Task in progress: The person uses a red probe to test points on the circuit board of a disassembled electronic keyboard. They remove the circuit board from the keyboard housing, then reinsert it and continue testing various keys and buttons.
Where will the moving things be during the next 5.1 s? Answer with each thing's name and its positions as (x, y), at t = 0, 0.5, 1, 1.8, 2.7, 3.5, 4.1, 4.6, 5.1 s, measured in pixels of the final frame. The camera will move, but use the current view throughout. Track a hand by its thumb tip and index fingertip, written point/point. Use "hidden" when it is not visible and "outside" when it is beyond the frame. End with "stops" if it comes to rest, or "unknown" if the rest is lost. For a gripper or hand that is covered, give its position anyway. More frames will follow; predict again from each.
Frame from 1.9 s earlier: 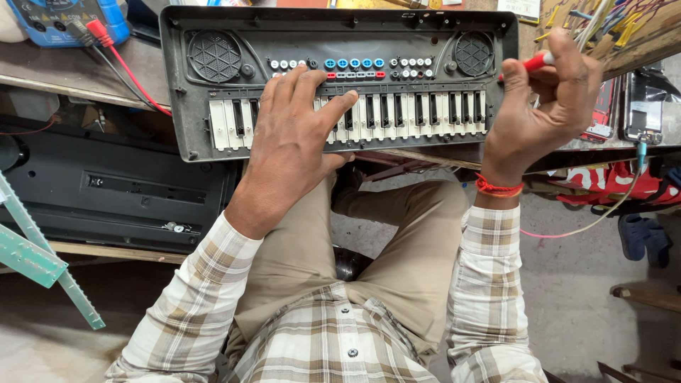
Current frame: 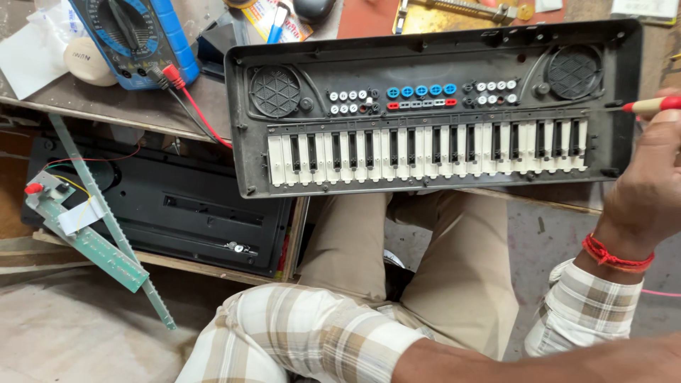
red and white screwdriver: (651, 105) (629, 107) (655, 105) (678, 112) (677, 115) (680, 114) (677, 116) stops
right hand: (671, 116)/(655, 100) (653, 110)/(639, 108) (672, 118)/(654, 99) (662, 127)/(659, 109) (667, 122)/(656, 110) (668, 123)/(656, 113) (670, 125)/(656, 110) (666, 132)/(654, 121) (664, 132)/(650, 119)

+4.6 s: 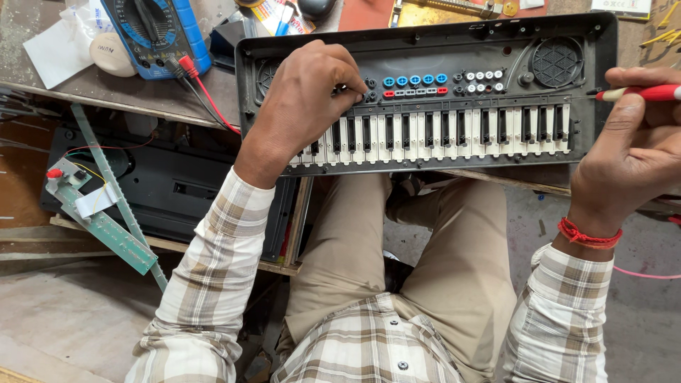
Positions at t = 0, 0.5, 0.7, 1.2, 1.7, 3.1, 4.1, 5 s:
red and white screwdriver: (643, 93) (639, 93) (641, 93) (642, 94) (648, 79) (635, 76) (611, 78) (653, 72)
black keyboard housing with keys: (424, 96) (424, 96) (424, 96) (424, 96) (416, 99) (409, 101) (401, 102) (402, 103)
left hand: (360, 93)/(360, 88) (362, 91)/(364, 87) (360, 93)/(364, 89) (346, 109)/(358, 97) (408, 200)/(403, 104) (397, 183)/(408, 119) (395, 176)/(408, 112) (395, 177)/(410, 112)
right hand: (631, 107)/(620, 97) (631, 107)/(617, 96) (630, 107)/(618, 96) (632, 103)/(633, 88) (626, 87)/outside (606, 77)/(669, 64) (589, 70)/(635, 52) (640, 68)/outside

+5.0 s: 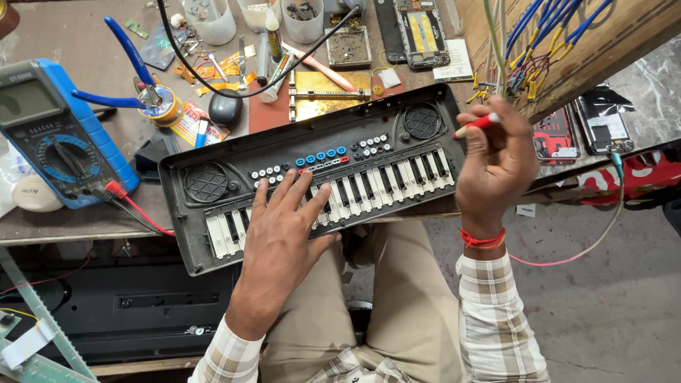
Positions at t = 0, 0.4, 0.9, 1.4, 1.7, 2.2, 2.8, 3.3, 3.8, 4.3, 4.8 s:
red and white screwdriver: (479, 123) (445, 144) (419, 144) (400, 140) (394, 145) (410, 135) (405, 133) (400, 136) (405, 135) (393, 143) (401, 140)
right hand: (471, 122)/(495, 101) (430, 146)/(468, 135) (405, 146)/(438, 132) (394, 143)/(416, 127) (373, 156)/(409, 134) (391, 138)/(428, 121) (390, 147)/(422, 118) (379, 147)/(412, 118) (392, 141)/(418, 123) (386, 147)/(403, 130) (395, 147)/(419, 122)

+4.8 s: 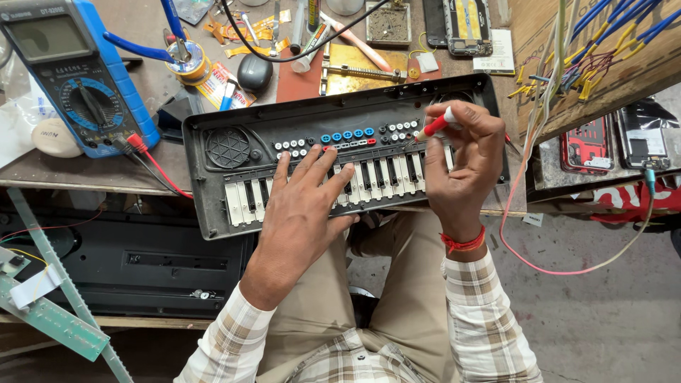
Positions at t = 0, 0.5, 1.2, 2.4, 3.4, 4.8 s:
red and white screwdriver: (433, 128) (435, 125) (458, 126) (382, 134) (378, 134) (368, 133)
right hand: (425, 134)/(456, 110) (411, 132)/(453, 109) (435, 132)/(483, 114) (368, 141)/(397, 119) (367, 144)/(392, 120) (366, 134)/(381, 122)

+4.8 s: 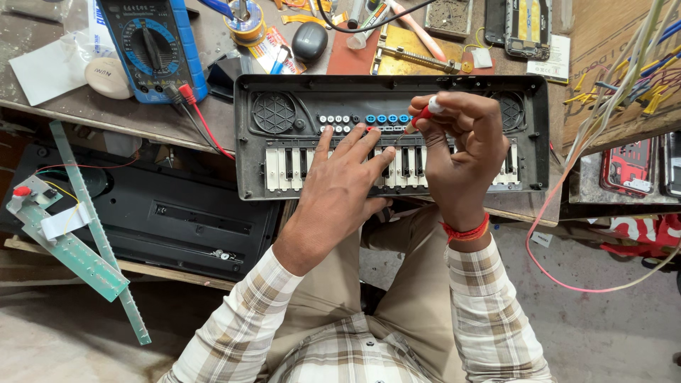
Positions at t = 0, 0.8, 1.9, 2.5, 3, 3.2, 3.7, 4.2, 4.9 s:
red and white screwdriver: (424, 114) (424, 112) (428, 114) (429, 117) (424, 116) (430, 116) (435, 117) (441, 120) (390, 128)
left hand: (382, 207)/(392, 149) (381, 207)/(391, 150) (377, 207)/(390, 151) (377, 207)/(391, 151) (379, 206)/(391, 150) (379, 207)/(391, 150) (379, 207)/(390, 151) (375, 211)/(388, 153) (340, 204)/(335, 139)
right hand: (420, 115)/(440, 104) (412, 113)/(439, 101) (419, 112)/(440, 97) (414, 115)/(447, 103) (424, 118)/(441, 104) (418, 113)/(441, 101) (426, 115)/(445, 101) (434, 117)/(457, 106) (380, 128)/(409, 111)

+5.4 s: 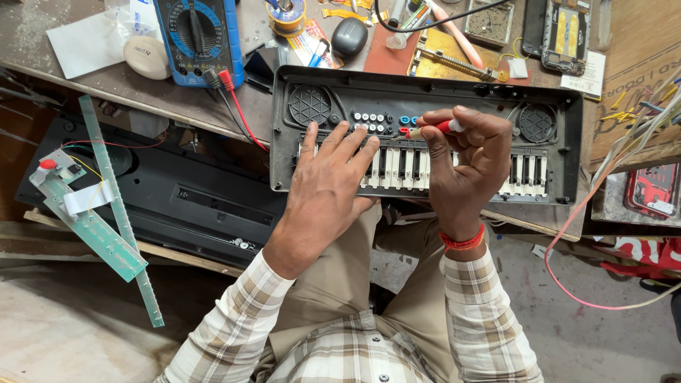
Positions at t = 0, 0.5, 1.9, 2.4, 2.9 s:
red and white screwdriver: (438, 128) (418, 134) (403, 124) (419, 123) (418, 116)
right hand: (425, 128)/(457, 116) (402, 137)/(430, 122) (396, 127)/(408, 114) (399, 120)/(435, 118) (407, 118)/(436, 110)

